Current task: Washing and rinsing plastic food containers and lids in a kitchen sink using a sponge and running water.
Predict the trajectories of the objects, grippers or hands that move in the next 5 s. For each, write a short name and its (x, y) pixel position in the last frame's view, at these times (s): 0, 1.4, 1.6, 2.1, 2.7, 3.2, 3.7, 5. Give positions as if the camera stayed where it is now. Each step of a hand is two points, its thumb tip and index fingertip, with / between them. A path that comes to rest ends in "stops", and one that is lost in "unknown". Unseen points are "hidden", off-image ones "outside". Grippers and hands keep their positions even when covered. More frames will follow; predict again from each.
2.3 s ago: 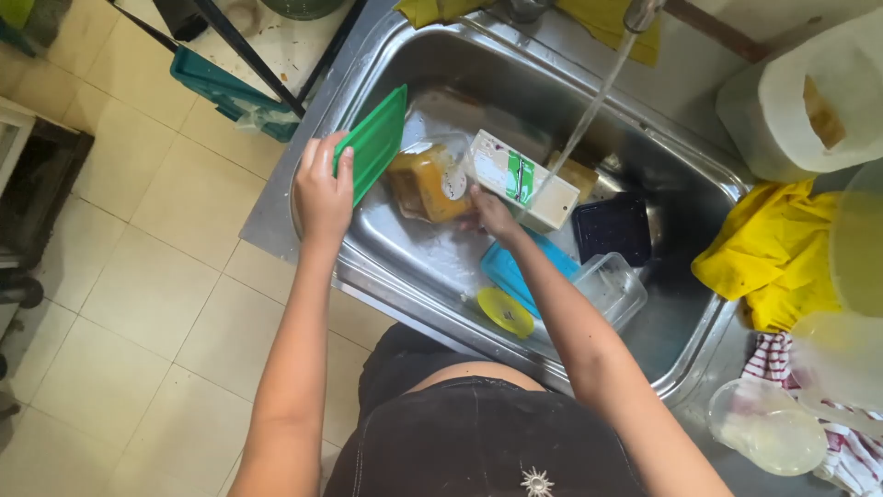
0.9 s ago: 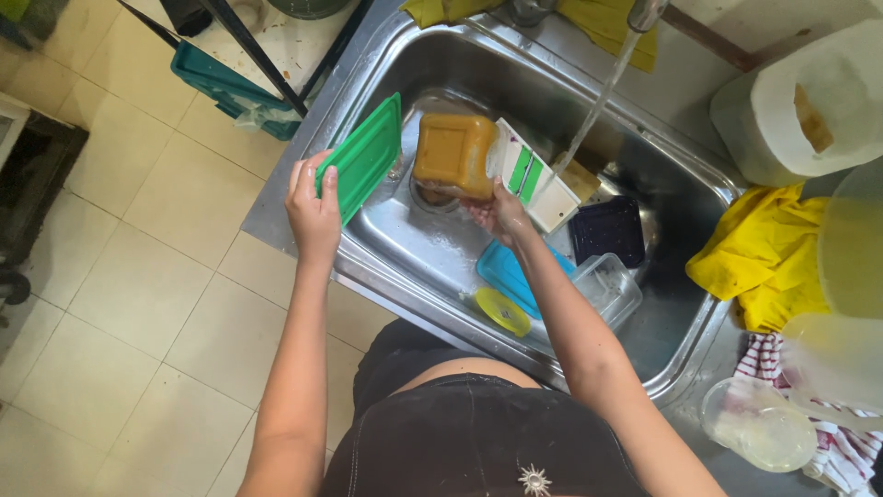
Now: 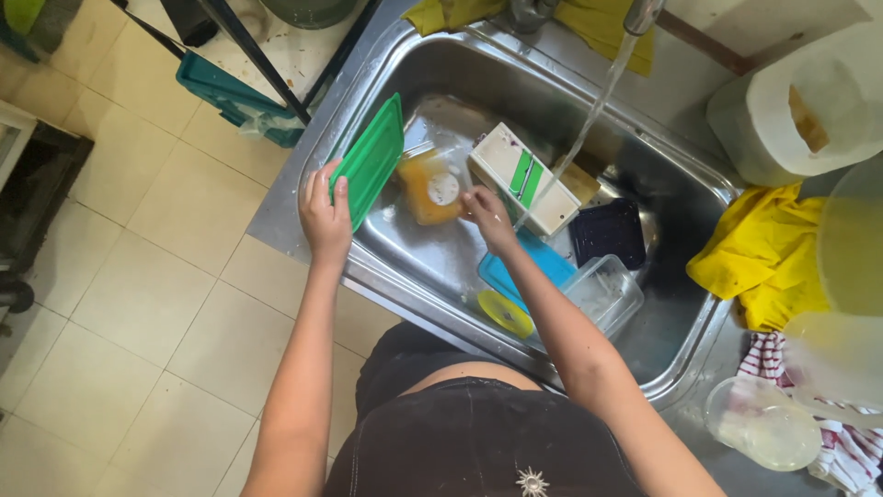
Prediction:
clear square container with orange residue: (432, 186) (537, 223) (508, 233) (506, 234) (413, 185) (391, 187) (408, 204) (462, 230)
green rectangular lid: (370, 160) (501, 247) stops
left hand: (341, 175)/(341, 161) (471, 213)/(470, 210) (470, 183)/(464, 187) (466, 209)/(473, 203) (384, 178)/(369, 162) (357, 181)/(346, 158) (378, 180)/(361, 174) (451, 236)/(423, 224)
right hand: (464, 190)/(460, 196) (571, 242)/(563, 239) (546, 247)/(542, 245) (690, 60)/(680, 41) (568, 9)/(566, 18) (478, 102)/(465, 107) (450, 213)/(445, 205) (512, 204)/(492, 212)

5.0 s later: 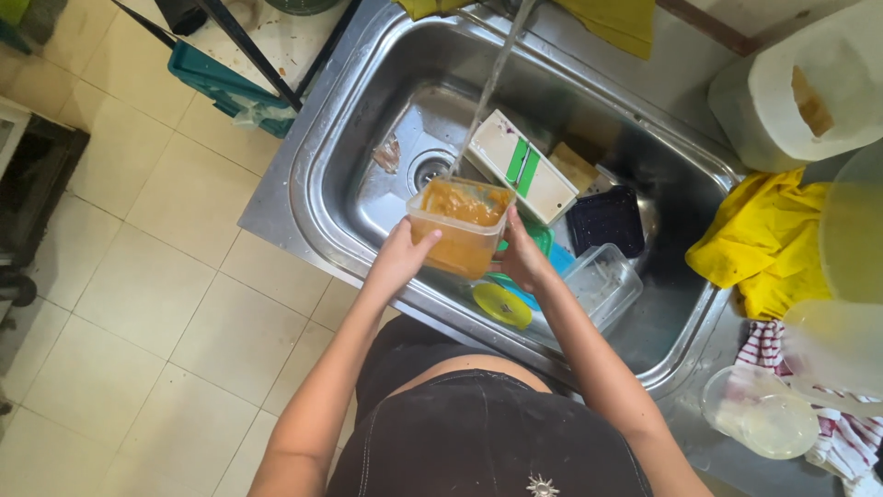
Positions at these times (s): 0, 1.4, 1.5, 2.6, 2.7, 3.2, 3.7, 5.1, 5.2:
clear square container with orange residue: (459, 225) (460, 190) (460, 172) (513, 149) (512, 143) (491, 184) (478, 173) (447, 159) (447, 161)
left hand: (448, 231)/(419, 219) (435, 204)/(411, 169) (433, 206)/(408, 153) (390, 193)/(394, 171) (384, 192)/(388, 170) (377, 193)/(382, 179) (370, 190)/(374, 177) (392, 166)/(393, 146) (404, 166)/(392, 140)
right hand: (510, 198)/(490, 206) (518, 181)/(507, 191) (520, 168)/(502, 169) (538, 165)/(586, 130) (533, 163)/(589, 123) (508, 195)/(552, 168) (485, 188)/(537, 140) (500, 139)/(461, 140) (497, 140)/(459, 145)

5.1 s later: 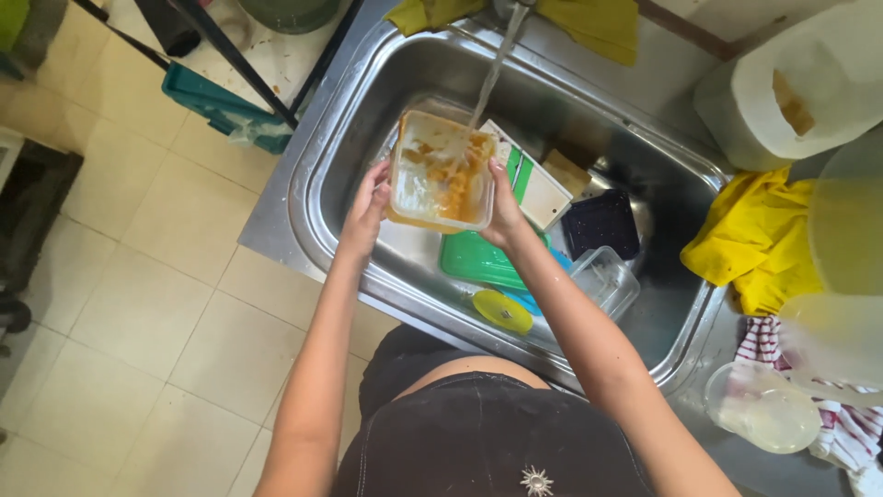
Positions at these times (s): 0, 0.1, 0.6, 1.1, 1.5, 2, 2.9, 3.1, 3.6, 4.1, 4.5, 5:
clear square container with orange residue: (441, 171) (441, 173) (412, 166) (409, 125) (400, 188) (480, 244) (561, 183) (560, 181) (536, 168) (554, 180) (550, 186) (544, 186)
steel wool scourer: hidden hidden hidden hidden hidden hidden (791, 78) (696, 72) (606, 170) (579, 209) (563, 233) (547, 257)
yellow and green sponge: (792, 104) (792, 104) (792, 104) (792, 104) (792, 104) (806, 105) (835, 107) (703, 118) (627, 179) (595, 200) (575, 213) (555, 226)
left hand: (387, 180)/(387, 160) (399, 180)/(387, 154) (409, 195)/(344, 143) (411, 187)/(416, 127) (383, 202)/(335, 159) (450, 238)/(433, 213) (536, 181)/(515, 137) (542, 185)/(516, 136) (545, 181)/(526, 123) (569, 204)/(569, 145) (574, 181)/(572, 151) (559, 166)/(559, 138)
right hand: (492, 150)/(454, 152) (489, 151)/(452, 157) (477, 176)/(464, 175) (530, 221)/(518, 214) (799, 97)/(804, 84) (739, 107)/(739, 111) (877, 63)/(877, 25) (722, 67)/(734, 7) (620, 160)/(625, 123) (540, 194)/(551, 157) (521, 191)/(532, 167) (537, 223)/(536, 212)

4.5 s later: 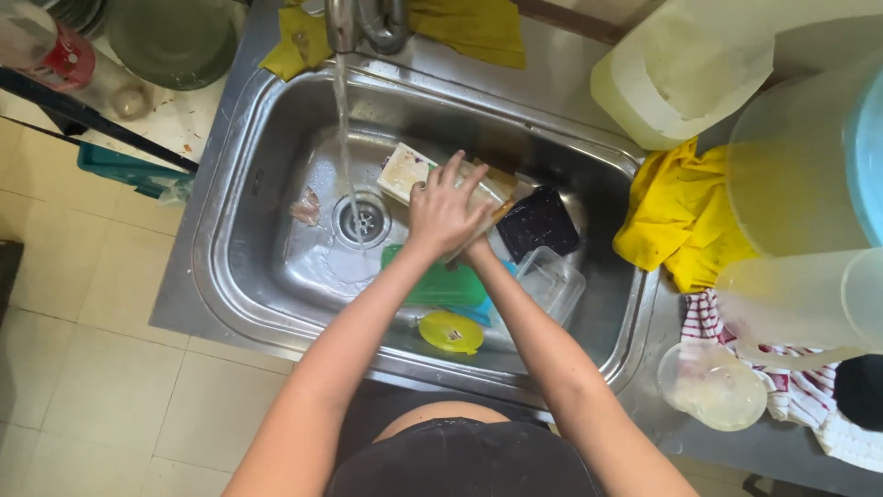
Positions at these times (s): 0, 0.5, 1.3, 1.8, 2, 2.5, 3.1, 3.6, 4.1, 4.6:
clear square container with orange residue: (469, 207) (465, 207) (400, 243) (413, 251) (405, 249) (410, 260) (395, 267) (403, 268) (403, 255) (397, 222)
steel wool scourer: (494, 248) (489, 273) (546, 234) stops
yellow and green sponge: (503, 227) (492, 240) (501, 258) stops
left hand: (491, 199)/(485, 167) (474, 185)/(470, 155) (346, 215)/(378, 212) (377, 198)/(380, 184) (376, 200)/(385, 186) (381, 211)/(399, 194) (363, 209)/(377, 193) (373, 204)/(374, 197) (366, 201)/(365, 191) (351, 203)/(353, 207)
right hand: (444, 215)/(451, 189) (475, 239)/(473, 227) (447, 231)/(441, 199) (456, 241)/(459, 205) (446, 250)/(459, 212) (456, 247)/(450, 220) (442, 236)/(396, 242) (449, 239)/(407, 236) (454, 233)/(418, 234) (443, 231)/(409, 252)

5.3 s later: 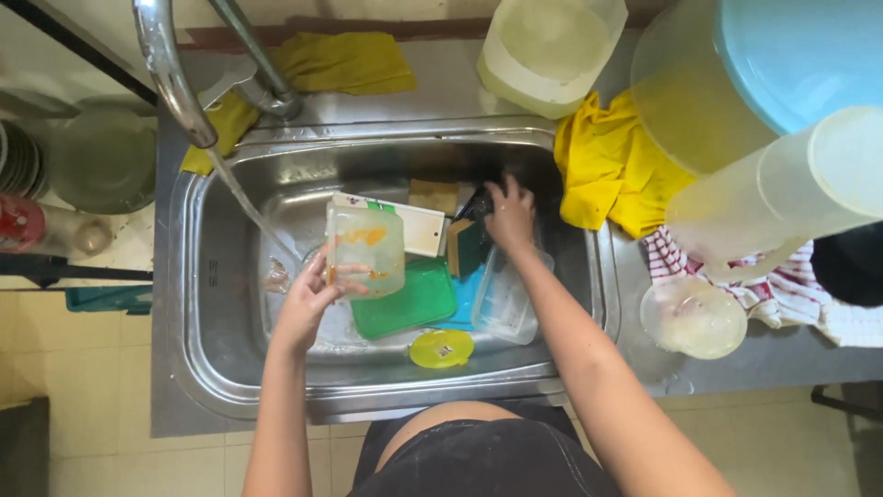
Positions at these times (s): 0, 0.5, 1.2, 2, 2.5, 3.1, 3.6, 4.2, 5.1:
clear square container with orange residue: (366, 248) (327, 236) (330, 261) (328, 253) (330, 261) (311, 253) (328, 243) (330, 247) (327, 277)
steel wool scourer: (483, 203) (518, 129) (536, 50) (299, 231) (300, 243) (350, 186) (332, 212) (377, 173) (282, 243)
left hand: (344, 287)/(335, 237) (285, 225)/(287, 212) (289, 249)/(299, 237) (332, 238)/(331, 225) (323, 246)/(326, 244) (286, 237)/(286, 250) (289, 177)/(289, 198) (266, 220)/(282, 250) (249, 241)/(302, 255)
right hand: (484, 221)/(486, 190) (547, 127)/(542, 113) (536, 68)/(520, 33) (318, 229)/(307, 205) (329, 231)/(315, 216) (354, 174)/(360, 143) (337, 235)/(329, 182) (369, 159)/(392, 138) (313, 238)/(307, 224)

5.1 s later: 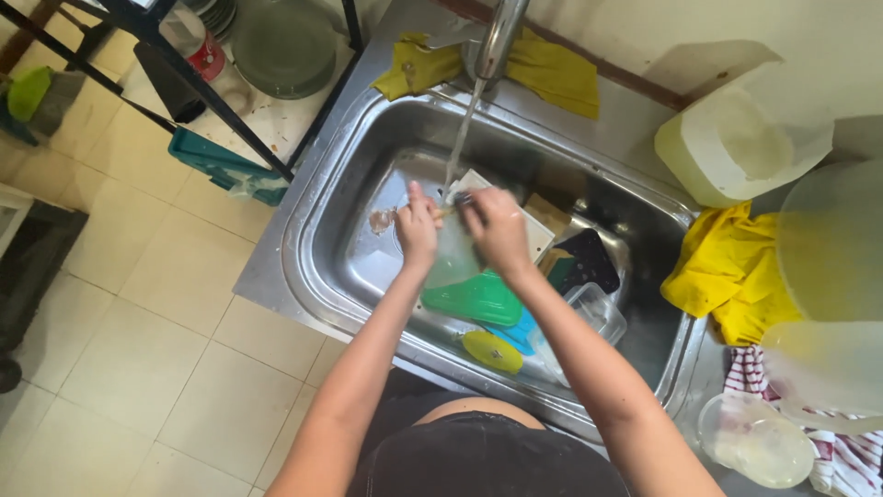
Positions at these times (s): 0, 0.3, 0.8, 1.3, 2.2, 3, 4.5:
clear square container with orange residue: (453, 248) (453, 249) (443, 219) (425, 199) (430, 206) (388, 224) (381, 220)
steel wool scourer: (464, 202) (444, 210) (535, 217) (566, 226) stops
left hand: (411, 185)/(439, 219) (410, 180)/(436, 219) (405, 145)/(411, 175) (384, 137)/(390, 141) (417, 204)/(391, 157) (401, 244)/(362, 189) (399, 231)/(346, 180)
right hand: (463, 209)/(464, 195) (445, 219)/(445, 207) (526, 213)/(534, 195) (447, 219)/(458, 215) (495, 263)/(509, 226) (493, 236)/(517, 186) (484, 250)/(484, 253)

